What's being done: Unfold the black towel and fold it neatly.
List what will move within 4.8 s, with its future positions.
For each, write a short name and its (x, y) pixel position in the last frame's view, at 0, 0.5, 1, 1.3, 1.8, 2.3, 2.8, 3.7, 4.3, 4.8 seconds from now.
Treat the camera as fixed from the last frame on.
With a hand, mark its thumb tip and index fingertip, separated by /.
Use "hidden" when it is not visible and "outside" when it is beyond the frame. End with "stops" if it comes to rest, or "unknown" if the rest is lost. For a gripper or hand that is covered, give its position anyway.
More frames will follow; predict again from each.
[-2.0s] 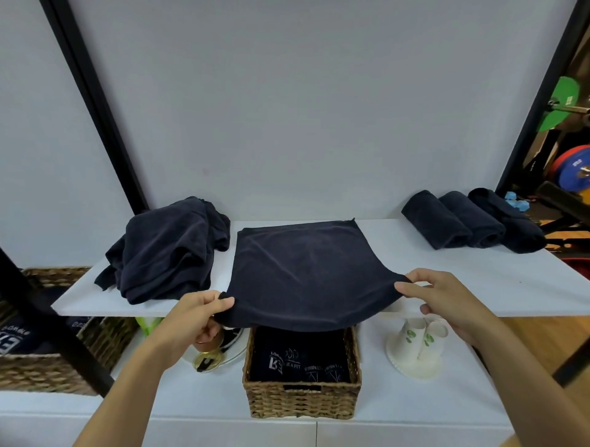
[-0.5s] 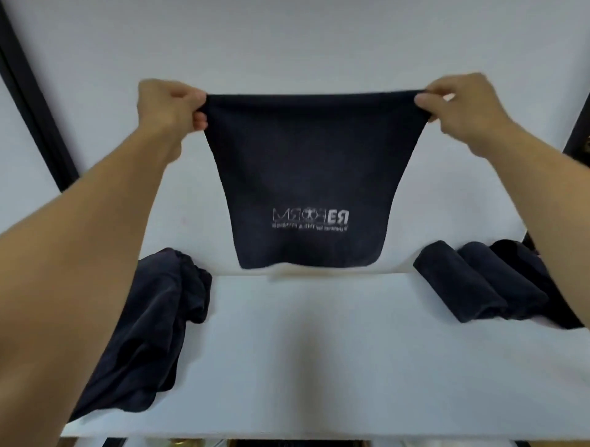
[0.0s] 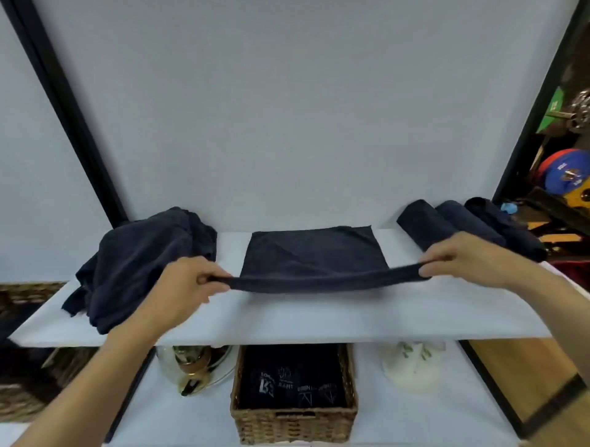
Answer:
black towel with white logo: (315, 263) (323, 278) (319, 271) (318, 267) (318, 270) (329, 274) (321, 271) (318, 272) (317, 269) (323, 273)
left hand: (225, 287)/(232, 282) (237, 255)/(241, 258) (257, 244)/(255, 247) (310, 248)/(300, 235) (254, 275)/(244, 256) (331, 269)/(327, 260) (305, 323)/(304, 319) (310, 300)/(296, 303) (296, 278)/(298, 279) (299, 277)/(303, 272)
right hand: (419, 275)/(424, 282) (412, 247)/(408, 250) (380, 241)/(377, 243) (324, 250)/(324, 236) (347, 249)/(351, 244) (354, 283)/(370, 261) (335, 333)/(339, 308) (349, 321)/(346, 307) (343, 295)/(342, 288) (343, 278)/(347, 277)

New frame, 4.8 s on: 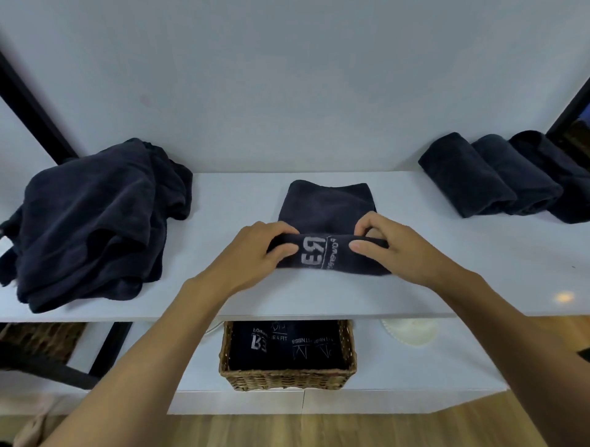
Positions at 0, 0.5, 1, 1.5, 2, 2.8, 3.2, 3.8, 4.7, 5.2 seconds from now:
black towel with white logo: (327, 240) (329, 221) (328, 205) (323, 191) (327, 170) (425, 160) (413, 181) stops
black towel with white logo: (94, 223) (94, 223) (94, 223) (94, 223) (94, 223) (94, 223) (94, 223) (121, 213) (272, 164) (280, 76)
left hand: (294, 240)/(300, 233) (305, 252)/(295, 224) (308, 214)/(305, 199) (313, 185)/(306, 194) (323, 174)/(317, 172) (402, 175)/(405, 177) (326, 170)/(327, 174) (92, 236)/(86, 253) outside outside
right hand: (352, 243)/(357, 242) (349, 230)/(349, 226) (341, 222)/(343, 208) (334, 216)/(342, 192) (336, 177)/(339, 167) (427, 172)/(446, 168) (389, 168)/(382, 153) (127, 222)/(125, 221) outside (389, 36)/(400, 52)

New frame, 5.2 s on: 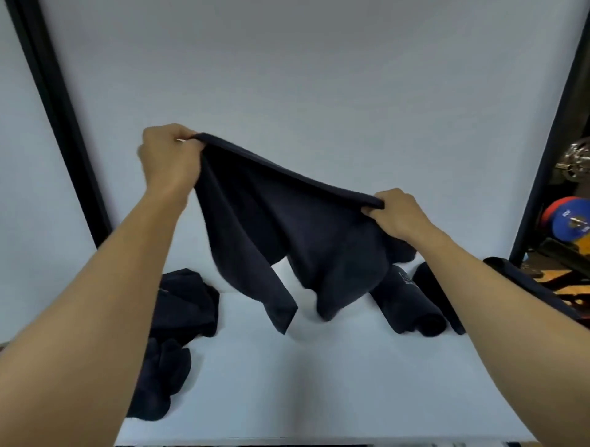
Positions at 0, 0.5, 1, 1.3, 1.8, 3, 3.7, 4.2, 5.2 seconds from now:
black towel with white logo: (295, 226) (323, 285) (294, 277) (299, 288) (293, 214) (302, 432) (306, 342) (304, 347) (314, 255)
left hand: (197, 140)/(204, 133) (337, 222)/(320, 174) (298, 181)/(291, 195) (259, 191)/(261, 200) (227, 153)/(233, 148) (128, 363)/(119, 407) (235, 272)/(236, 273) (242, 346)/(224, 329) (216, 182)/(212, 150)
right hand: (366, 209)/(374, 219) (312, 203)/(302, 195) (324, 268)/(316, 262) (339, 272)/(340, 273) (375, 167)/(379, 171) (511, 426)/outside (362, 266)/(358, 261) (363, 336)/(379, 330) (413, 153)/(406, 127)

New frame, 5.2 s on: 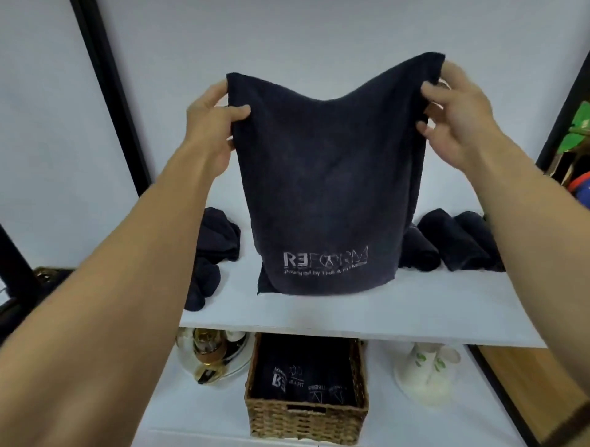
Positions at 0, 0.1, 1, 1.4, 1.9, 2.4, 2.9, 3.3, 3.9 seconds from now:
black towel with white logo: (327, 189) (332, 197) (321, 157) (317, 188) (315, 156) (312, 276) (309, 279) (314, 278) (315, 276)
left hand: (248, 112)/(245, 82) (249, 105)/(247, 79) (228, 58)/(223, 39) (228, 88)/(224, 82) (221, 107)/(221, 99) (232, 244)/(238, 239) (285, 240)/(278, 230) (267, 264)/(253, 247) (323, 268)/(323, 259)
right hand: (423, 89)/(419, 64) (427, 74)/(424, 49) (437, 69)/(436, 49) (408, 99)/(410, 81) (418, 114)/(419, 111) (391, 244)/(387, 243) (327, 253)/(328, 240) (353, 253)/(357, 252) (336, 296)/(342, 279)

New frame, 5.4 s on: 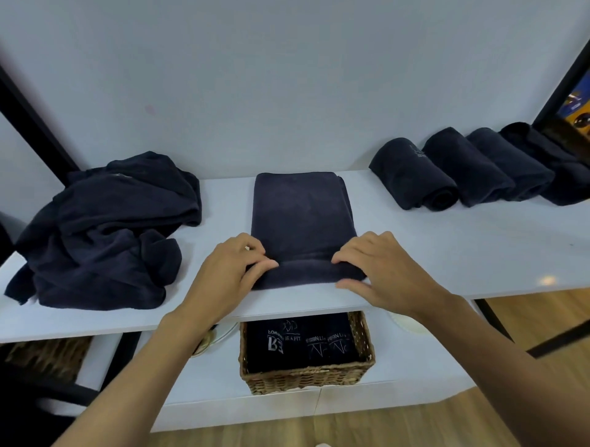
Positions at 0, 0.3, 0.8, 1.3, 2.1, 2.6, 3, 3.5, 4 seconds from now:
black towel with white logo: (302, 230) (301, 233) (307, 224) (316, 213) (317, 193) (315, 181) (311, 169) (382, 143) (398, 141)
left hand: (277, 259)/(274, 266) (273, 265)/(278, 253) (271, 234)/(268, 239) (279, 218)/(282, 226) (290, 207)/(281, 215) (291, 185)/(283, 186) (284, 156)/(262, 173) (376, 164)/(357, 154) (382, 164)/(378, 168)
right hand: (336, 281)/(335, 267) (341, 260)/(333, 257) (339, 260)/(332, 236) (342, 219)/(336, 216) (339, 198)/(338, 191) (328, 185)/(333, 186) (328, 194)/(328, 172) (380, 167)/(390, 162) (396, 164)/(399, 155)

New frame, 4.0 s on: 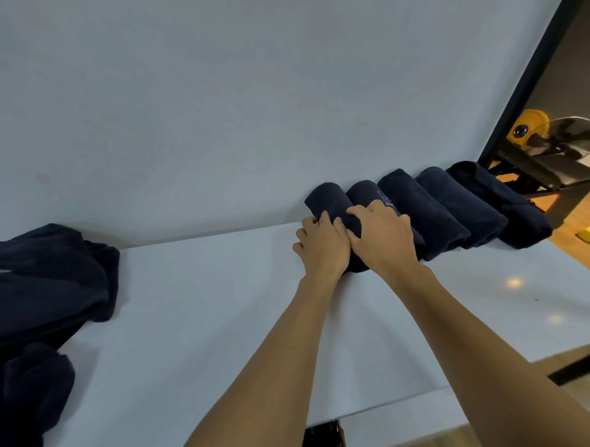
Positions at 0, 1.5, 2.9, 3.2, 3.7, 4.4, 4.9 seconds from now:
black towel with white logo: (336, 214) hidden (353, 291) stops
black towel with white logo: (37, 359) outside (108, 73) (190, 85) (240, 136) (216, 189) (152, 157)
left hand: (331, 219)/(329, 221) outside unknown
right hand: (346, 221)/(349, 207) outside outside outside outside (168, 89)/(191, 27) outside/(67, 10)

